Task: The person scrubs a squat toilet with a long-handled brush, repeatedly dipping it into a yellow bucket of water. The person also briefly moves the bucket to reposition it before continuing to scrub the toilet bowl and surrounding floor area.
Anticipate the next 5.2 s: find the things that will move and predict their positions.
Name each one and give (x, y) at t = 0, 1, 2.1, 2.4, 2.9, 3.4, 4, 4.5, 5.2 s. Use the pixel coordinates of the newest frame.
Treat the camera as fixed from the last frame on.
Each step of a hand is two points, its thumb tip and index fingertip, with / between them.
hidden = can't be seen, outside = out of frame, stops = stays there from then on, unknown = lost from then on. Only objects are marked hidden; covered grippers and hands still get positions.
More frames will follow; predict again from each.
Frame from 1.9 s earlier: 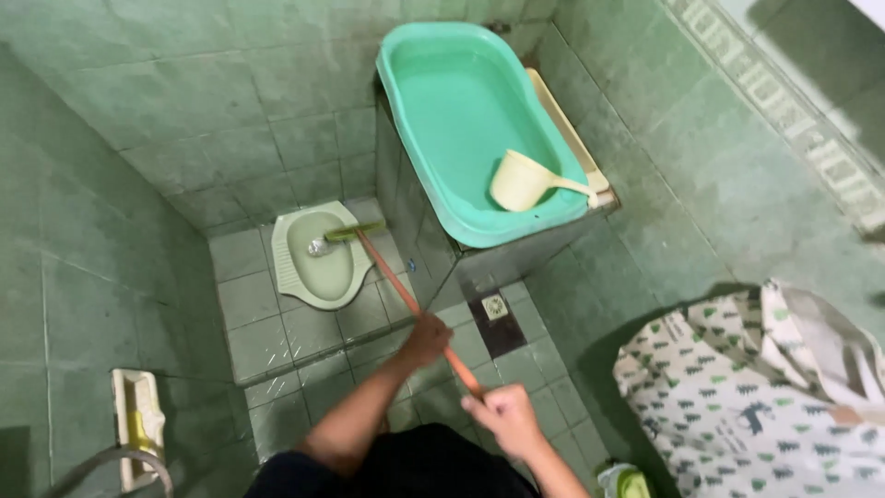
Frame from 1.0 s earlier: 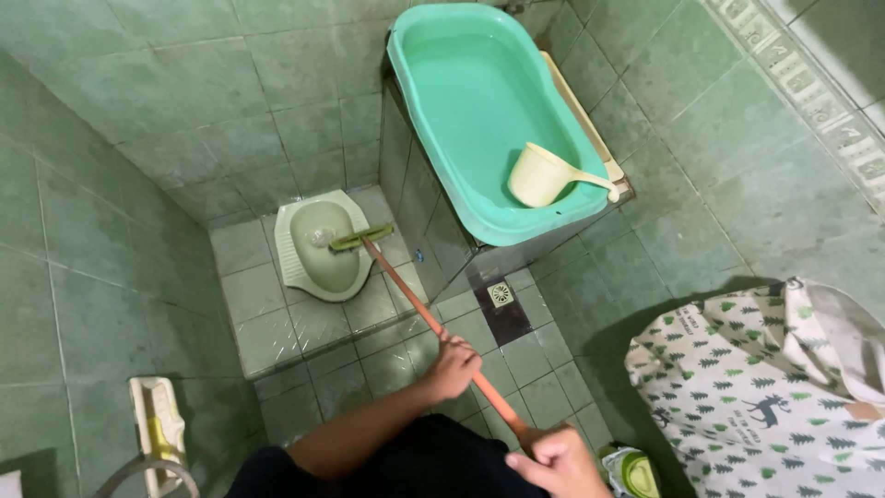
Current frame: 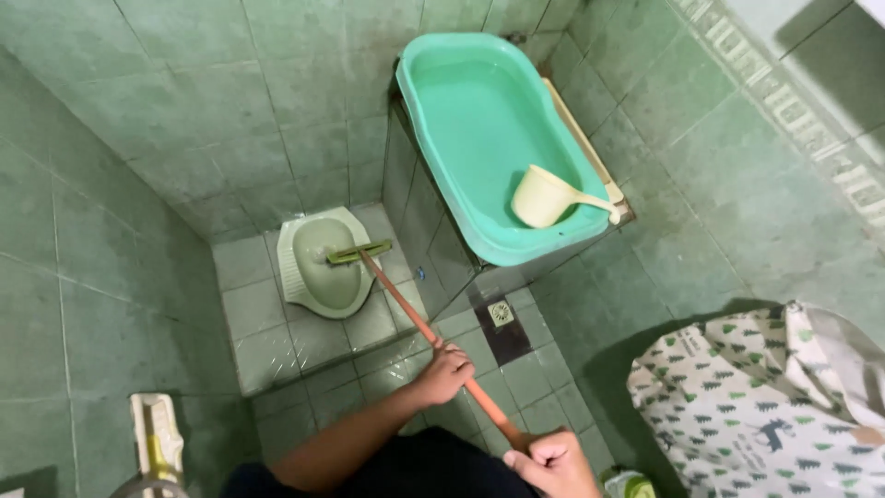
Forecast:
long orange-handled scrub brush with green head: (422, 325) (423, 328) (432, 337) (421, 308) (411, 297) (408, 292) (412, 313) (398, 291) (417, 313)
left hand: (469, 362)/(459, 380) (464, 358)/(453, 372) (486, 378)/(475, 389) (464, 351)/(459, 354) (457, 331)/(446, 345) (455, 326)/(446, 341) (456, 352)/(454, 353) (445, 332)/(432, 338) (464, 350)/(449, 364)
right hand: (499, 448)/(550, 468) (496, 437)/(543, 459) (522, 448)/outside (500, 406)/(523, 447) (488, 401)/(510, 433) (483, 390)/(512, 423) (480, 425)/(513, 456) (458, 388)/(485, 422) (501, 414)/(513, 460)

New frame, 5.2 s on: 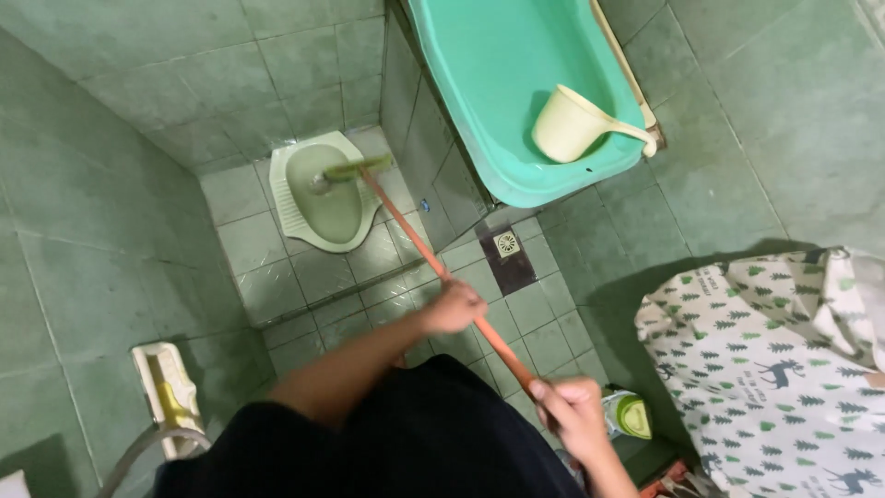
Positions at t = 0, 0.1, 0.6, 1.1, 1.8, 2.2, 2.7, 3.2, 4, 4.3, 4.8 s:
long orange-handled scrub brush with green head: (434, 263) (443, 277) (450, 273) (454, 287) (452, 293) (458, 298) (479, 310) (505, 318) (516, 322) (478, 265) (431, 217)
left hand: (483, 297)/(467, 313) (494, 313)/(476, 333) (502, 312)/(482, 332) (498, 321)/(479, 338) (500, 323)/(484, 340) (507, 328)/(491, 345) (515, 329)/(504, 344) (538, 327)/(527, 336) (538, 329)/(532, 341) (513, 288)/(510, 287) (469, 258)/(465, 265)
right hand: (530, 379)/(542, 425) (547, 399)/(562, 449) (562, 401)/(581, 456) (559, 417)/(583, 463) (558, 417)/(579, 465) (557, 426)/(585, 472) (574, 437)/(615, 469) (621, 436)/(647, 478) (632, 457)/(662, 463) (586, 374)/(628, 395) (516, 327)/(555, 349)

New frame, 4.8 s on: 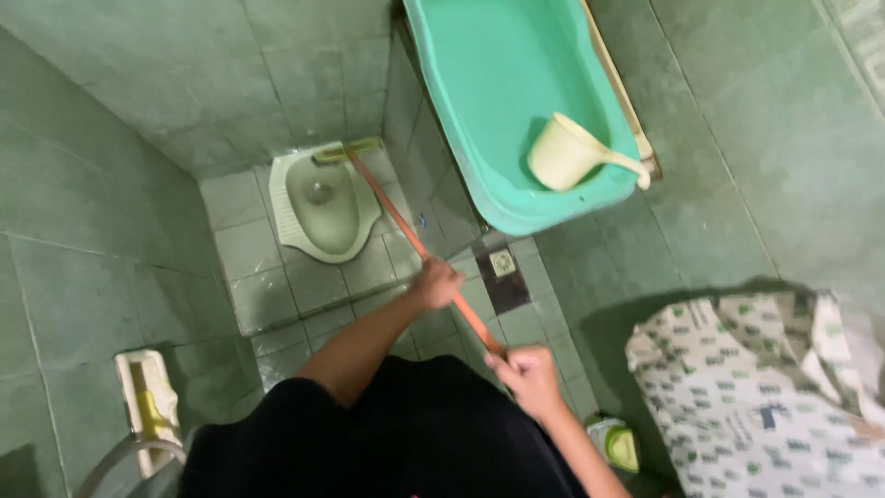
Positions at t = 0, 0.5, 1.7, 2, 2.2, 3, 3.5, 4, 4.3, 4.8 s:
long orange-handled scrub brush with green head: (413, 239) (394, 218) (419, 255) (414, 240) (448, 295) (487, 327) (486, 331) (478, 328) (466, 292) (430, 254)
left hand: (452, 279)/(447, 286) (450, 257)/(433, 275) (469, 300)/(452, 316) (455, 281)/(450, 283) (482, 322)/(475, 329) (503, 337)/(495, 344) (498, 342)/(502, 342) (503, 342)/(498, 355) (501, 314)/(492, 326) (470, 288)/(454, 294)
right hand: (489, 355)/(527, 380) (487, 317)/(513, 357) (530, 363)/(535, 420) (497, 340)/(510, 388) (559, 404)/(577, 464) (564, 465)/(593, 480) (565, 487)/(577, 488) (566, 464)/(595, 478) (547, 412)/(573, 425) (500, 371)/(527, 388)

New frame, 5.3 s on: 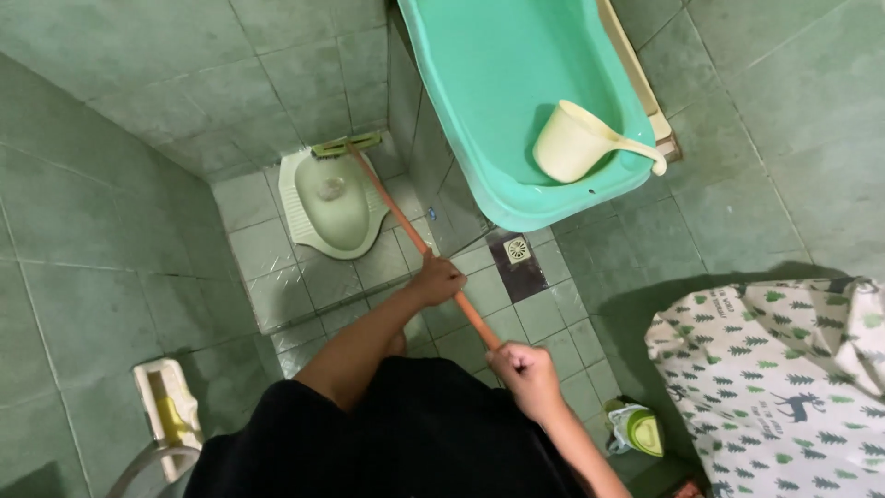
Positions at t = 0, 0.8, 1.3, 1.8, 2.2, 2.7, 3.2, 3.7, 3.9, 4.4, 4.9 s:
long orange-handled scrub brush with green head: (413, 237) (488, 335) (512, 385) (503, 401) (456, 392) (433, 395) (373, 358) (351, 314) (356, 317) (354, 296) (363, 289)
left hand: (466, 281)/(447, 292) (535, 364)/(523, 378) (560, 401)/(551, 424) (546, 405)/(538, 420) (507, 383)/(499, 397) (473, 371)/(477, 388) (432, 338)/(424, 360) (420, 319)/(415, 335) (423, 330)/(420, 336) (425, 310)/(412, 327) (418, 308)/(416, 316)
right hand: (492, 359)/(518, 381) (600, 477)/(616, 491) outside outside (573, 490)/outside outside (481, 473)/(507, 479) (472, 400)/(504, 417) (473, 414)/(499, 433) (479, 380)/(488, 410) (479, 380)/(492, 404)

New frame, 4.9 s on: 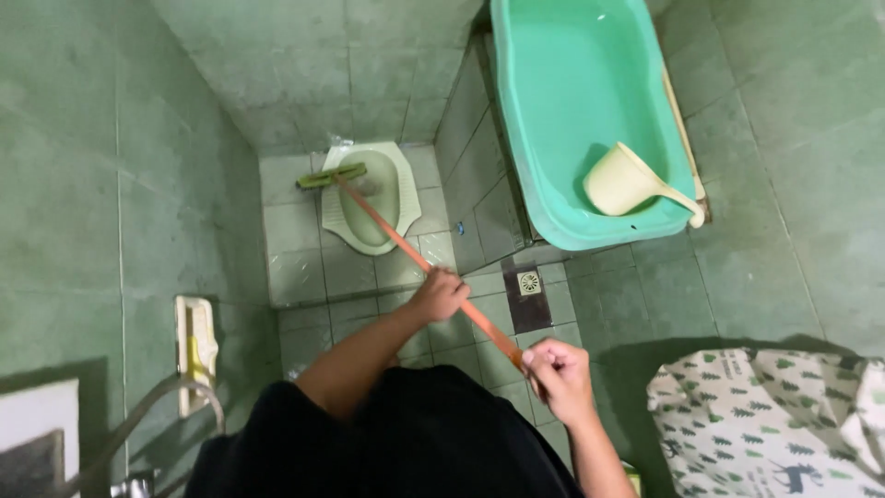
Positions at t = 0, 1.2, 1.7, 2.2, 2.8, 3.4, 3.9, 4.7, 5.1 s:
long orange-handled scrub brush with green head: (419, 260) (413, 293) (401, 272) (412, 276) (454, 290) (425, 287) (412, 296) (469, 352) (492, 382)
left hand: (454, 296)/(451, 302) (460, 330)/(442, 338) (452, 311)/(435, 317) (454, 295)/(441, 309) (489, 314)/(478, 326) (470, 330)/(454, 343) (461, 362)/(442, 372) (518, 429)/(495, 429) (531, 420)/(509, 424)
right hand: (525, 356)/(533, 381) (514, 405)/(518, 431) (493, 388)/(503, 408) (499, 368)/(506, 384) (548, 381)/(553, 396) (521, 402)/(542, 427) (513, 452)/(514, 475) outside outside

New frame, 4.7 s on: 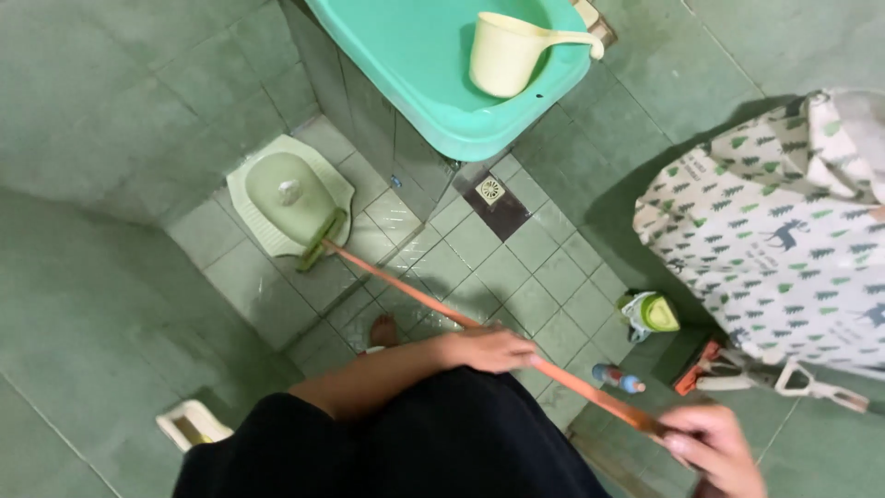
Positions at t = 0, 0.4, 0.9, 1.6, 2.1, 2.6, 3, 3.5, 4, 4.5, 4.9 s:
long orange-handled scrub brush with green head: (456, 317) (493, 328) (521, 341) (506, 306) (477, 279) (423, 262) (423, 265) (431, 275) (416, 270) (441, 280) (450, 285)
left hand: (537, 355)/(519, 364) (547, 332)/(533, 345) (571, 346)/(563, 360) (541, 313)/(533, 329) (515, 297)/(505, 309) (466, 278)/(451, 286) (463, 290)/(454, 299) (470, 286)/(459, 302) (453, 279)/(450, 284) (475, 285)/(469, 297) (498, 299)/(480, 316)
right hand: (665, 433)/(674, 450) (662, 386)/(665, 407) (675, 401)/(681, 422) (641, 379)/(643, 399) (588, 401)/(594, 402) (521, 401)/(555, 404) (526, 418)/(567, 419) (527, 424)/(569, 425) (514, 411)/(554, 409) (559, 400)/(600, 411) (545, 404)/(585, 414)

